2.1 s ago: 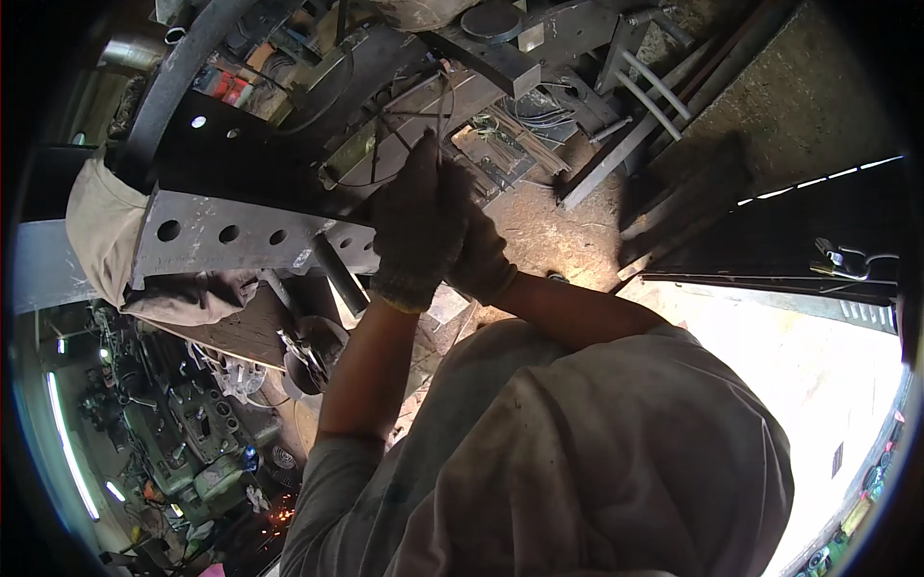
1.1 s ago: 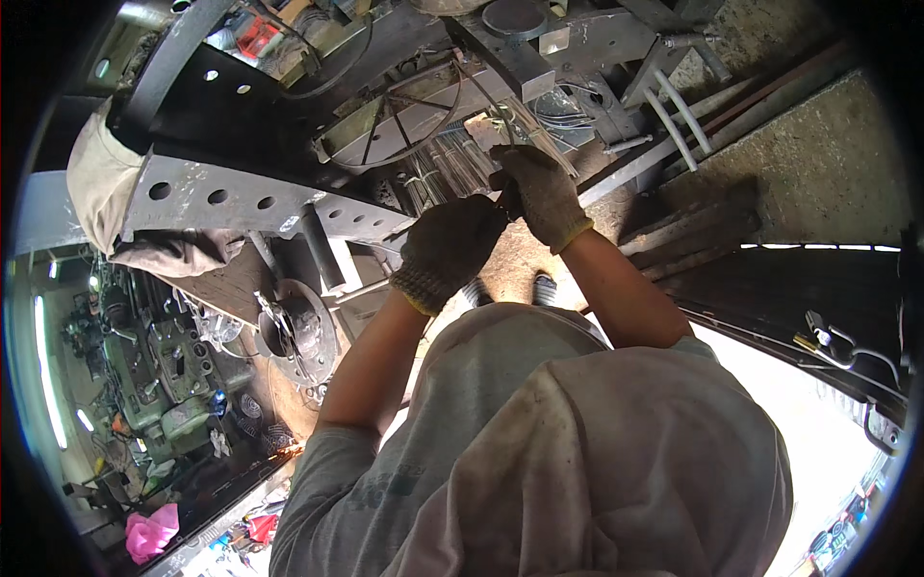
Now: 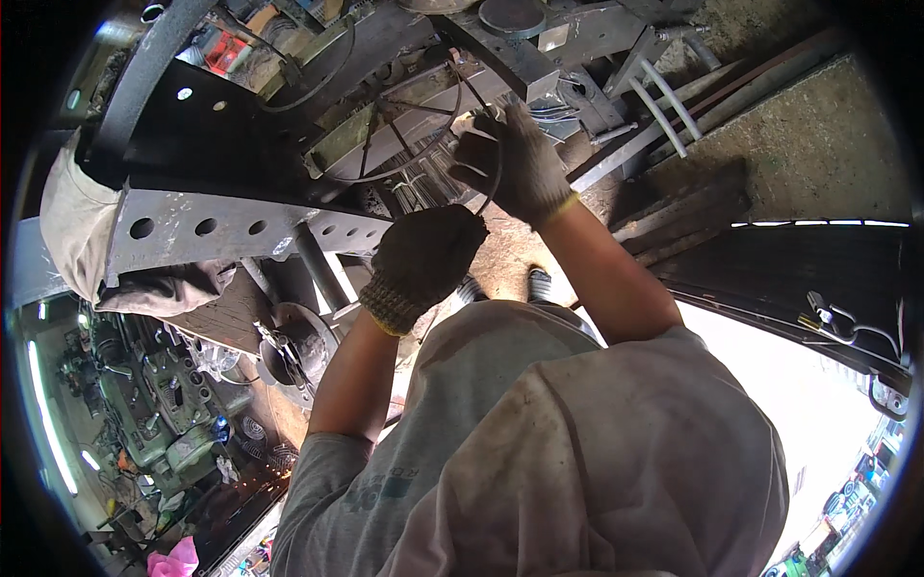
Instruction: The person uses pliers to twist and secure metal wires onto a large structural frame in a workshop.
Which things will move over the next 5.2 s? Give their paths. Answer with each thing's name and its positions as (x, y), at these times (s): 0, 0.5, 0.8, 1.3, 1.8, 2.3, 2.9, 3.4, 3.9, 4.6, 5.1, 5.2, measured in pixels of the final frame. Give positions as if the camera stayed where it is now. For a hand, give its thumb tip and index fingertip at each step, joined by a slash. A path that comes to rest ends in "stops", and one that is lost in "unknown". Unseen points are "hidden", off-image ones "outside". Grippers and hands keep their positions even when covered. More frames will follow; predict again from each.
curved steel rod: (500, 144) (463, 127) (460, 122) (457, 131) (465, 122) (465, 113) (459, 117) (463, 119) (461, 107) stops
left hand: (481, 230)/(473, 225) (418, 201)/(414, 177) (444, 205)/(448, 164) (426, 209)/(436, 164) (434, 196)/(442, 162) (449, 183)/(451, 151) (427, 169)/(435, 145) (445, 160)/(443, 140) (424, 159)/(438, 132) (430, 148)/(442, 127) (449, 147)/(448, 129) (452, 140)/(449, 125)
right hand: (504, 112)/(467, 124) (462, 105)/(436, 110) (445, 118)/(431, 117) (478, 104)/(443, 115) (475, 97)/(437, 107) (474, 91)/(438, 104) (468, 118)/(446, 110) (471, 105)/(439, 107) (461, 115)/(437, 113) (456, 108)/(433, 112) (454, 117)/(439, 109) (454, 128)/(440, 115)

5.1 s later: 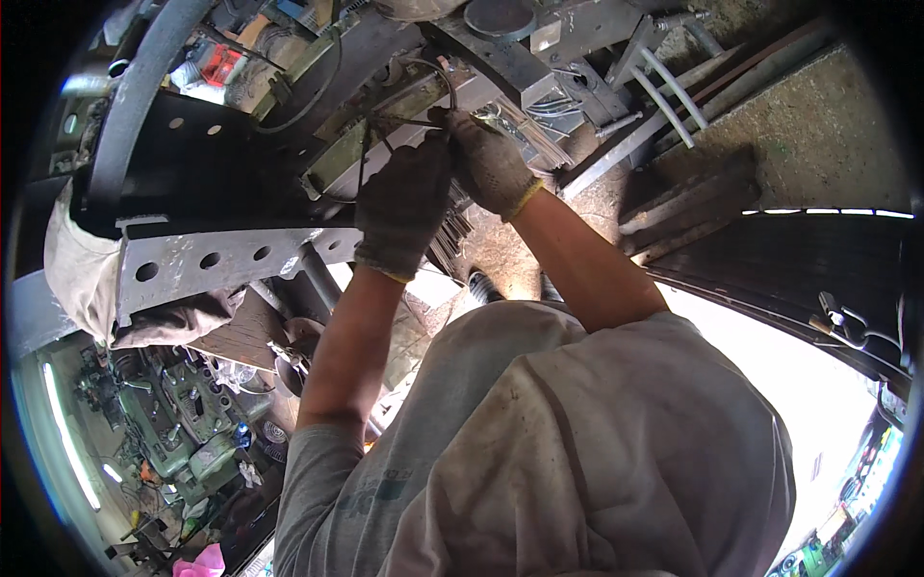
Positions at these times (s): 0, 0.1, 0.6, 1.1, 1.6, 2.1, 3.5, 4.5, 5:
curved steel rod: (452, 113) (450, 115) (450, 109) (433, 154) (425, 181) (491, 128) (450, 121) (452, 111) (449, 109)
left hand: (444, 162)/(440, 143) (446, 155)/(442, 139) (441, 157)/(437, 148) (379, 198)/(382, 181) (355, 191)/(358, 157) (491, 217)/(484, 182) (437, 165)/(416, 173) (438, 155)/(424, 160) (438, 155)/(420, 163)
right hand: (447, 129)/(432, 121) (448, 140)/(433, 127) (444, 124)/(431, 130) (453, 164)/(453, 116) (449, 191)/(454, 166) (492, 179)/(474, 154) (452, 122)/(448, 137) (453, 117)/(436, 126) (447, 122)/(432, 125)

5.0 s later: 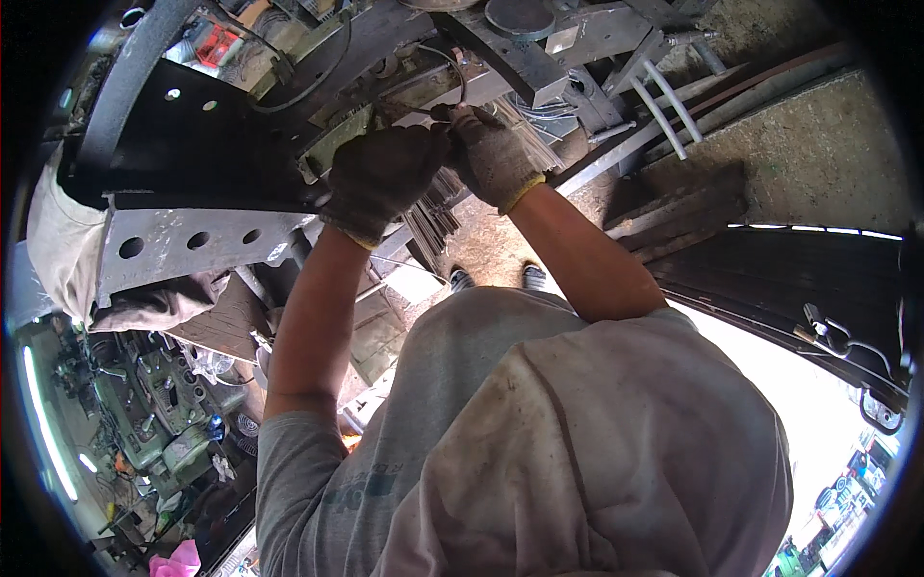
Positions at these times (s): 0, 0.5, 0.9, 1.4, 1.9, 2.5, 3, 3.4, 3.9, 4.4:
curved steel rod: (462, 98) (462, 100) (455, 125) (449, 129) (447, 147) (368, 157) (329, 249) (283, 312) (245, 400) (234, 409)
left hand: (447, 143)/(426, 150) (440, 144)/(423, 149) (439, 162)/(418, 165) (420, 175)/(415, 165) (415, 198)/(405, 190) (236, 296)/(320, 235) (332, 379)/(324, 339) (296, 423)/(281, 378) (262, 480)/(253, 441) (261, 459)/(256, 438)
right hand: (458, 111)/(440, 113) (451, 114)/(435, 121) (455, 100)/(463, 113) (462, 120)/(460, 115) (482, 108)/(479, 121) (509, 122)/(475, 149) (460, 159)/(418, 194) (396, 243)/(380, 283) (307, 340)/(297, 335) (257, 396)/(259, 390)

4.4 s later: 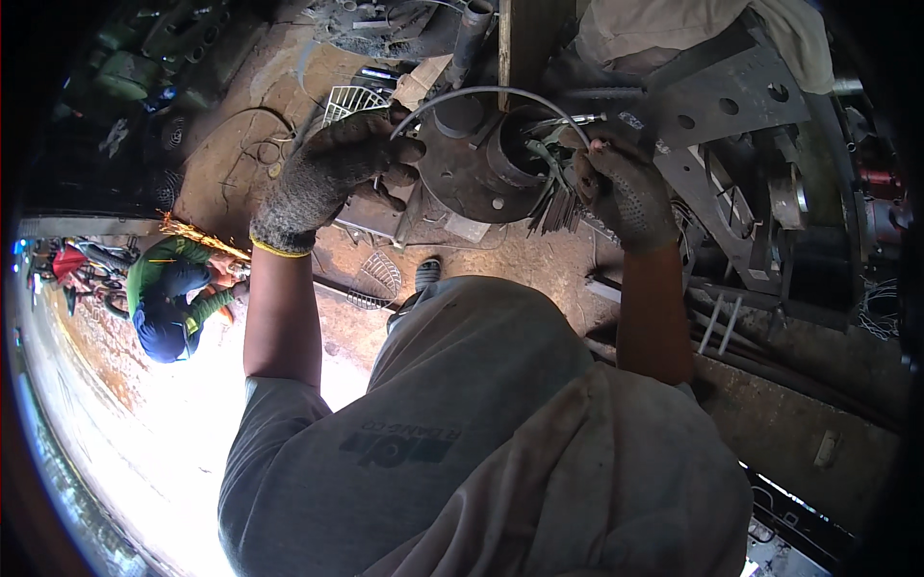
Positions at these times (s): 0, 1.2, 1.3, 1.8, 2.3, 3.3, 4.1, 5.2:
curved steel rod: (488, 89) (432, 5) outside hidden hidden hidden hidden hidden
left hand: (388, 151)/(408, 130) (398, 27)/(392, 23) (389, 17)/(383, 14) (331, 47)/(334, 32) (638, 261)/(655, 247) (700, 248)/(708, 242) (406, 245)/(403, 243) (327, 183)/(322, 179)
right hand: (596, 146)/(574, 140) (617, 271)/(605, 262) (617, 274)/(605, 265) (586, 277)/(582, 267) (552, 312)/(555, 304) (588, 336)/(587, 335) (590, 318)/(592, 318) (569, 371)/(569, 374)

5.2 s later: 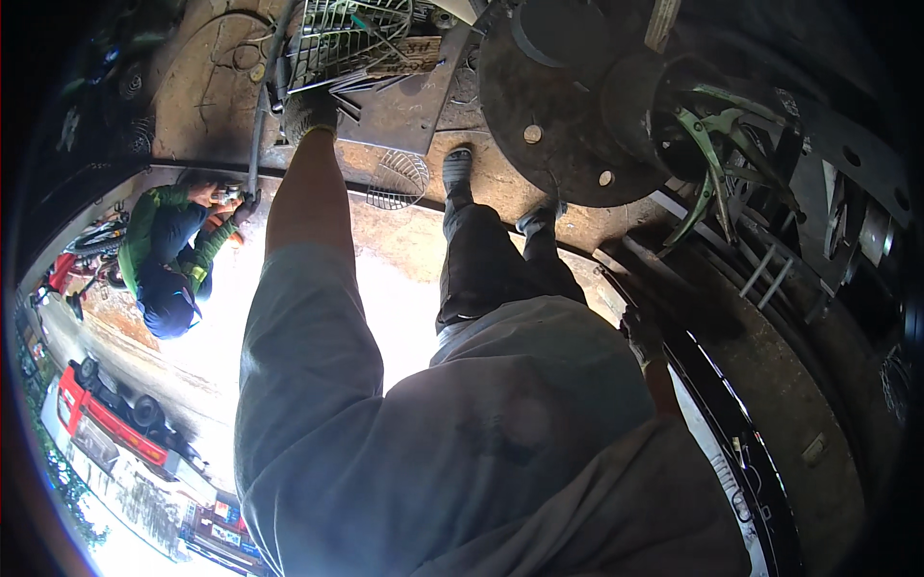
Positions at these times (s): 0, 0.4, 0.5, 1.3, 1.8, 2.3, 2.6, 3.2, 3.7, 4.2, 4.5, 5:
thin steel rod: hidden hidden hidden (317, 87) (323, 94) (308, 127) (290, 178) (668, 286) (572, 198) (502, 123) (535, 103) (539, 94)
left hand: (319, 92)/(311, 87) (316, 97)/(309, 92) (315, 96)/(308, 91) (315, 96)/(314, 94) (300, 99)/(294, 94) (208, 158)/(204, 161) (156, 162)/(165, 146) (645, 261)/(632, 218) (588, 262)/(584, 213) (467, 154)/(481, 122) (506, 156)/(510, 115) (506, 154)/(516, 105)
right hand: (627, 310)/(626, 313) (626, 301)/(626, 300) (626, 301)/(627, 300) (627, 285)/(628, 275) (635, 290)/(637, 277) (623, 283)/(626, 272) (653, 253)/(643, 245) (675, 322)/(665, 300) (582, 307)/(571, 280) (585, 282)/(582, 250) (606, 272)/(601, 245) (608, 255)/(600, 233)

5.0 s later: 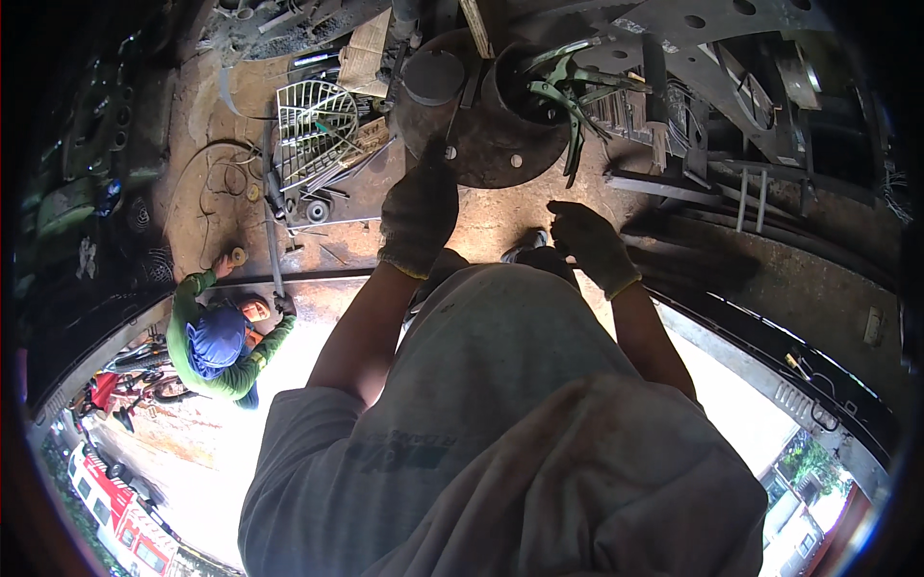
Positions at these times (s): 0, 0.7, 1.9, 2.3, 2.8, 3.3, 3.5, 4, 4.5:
thin steel rod: (450, 125) (443, 130) (422, 137) (409, 119) (416, 116) (419, 118) (408, 125) (419, 177) (423, 201)
left hand: (445, 175)/(439, 139) (438, 174)/(424, 142) (362, 141)/(332, 139) (338, 94)/(323, 71) (356, 62)/(358, 41) (376, 54)/(376, 42) (357, 60)/(356, 46) (325, 72)/(355, 59) (370, 204)/(388, 192)
right hand: (559, 226)/(549, 213) (550, 216)/(538, 204) (567, 102)/(549, 95) (580, 131)/(562, 122) (588, 135)/(568, 126) (575, 114)/(556, 105) (588, 126)/(570, 114) (444, 215)/(445, 184) (429, 181)/(429, 194)

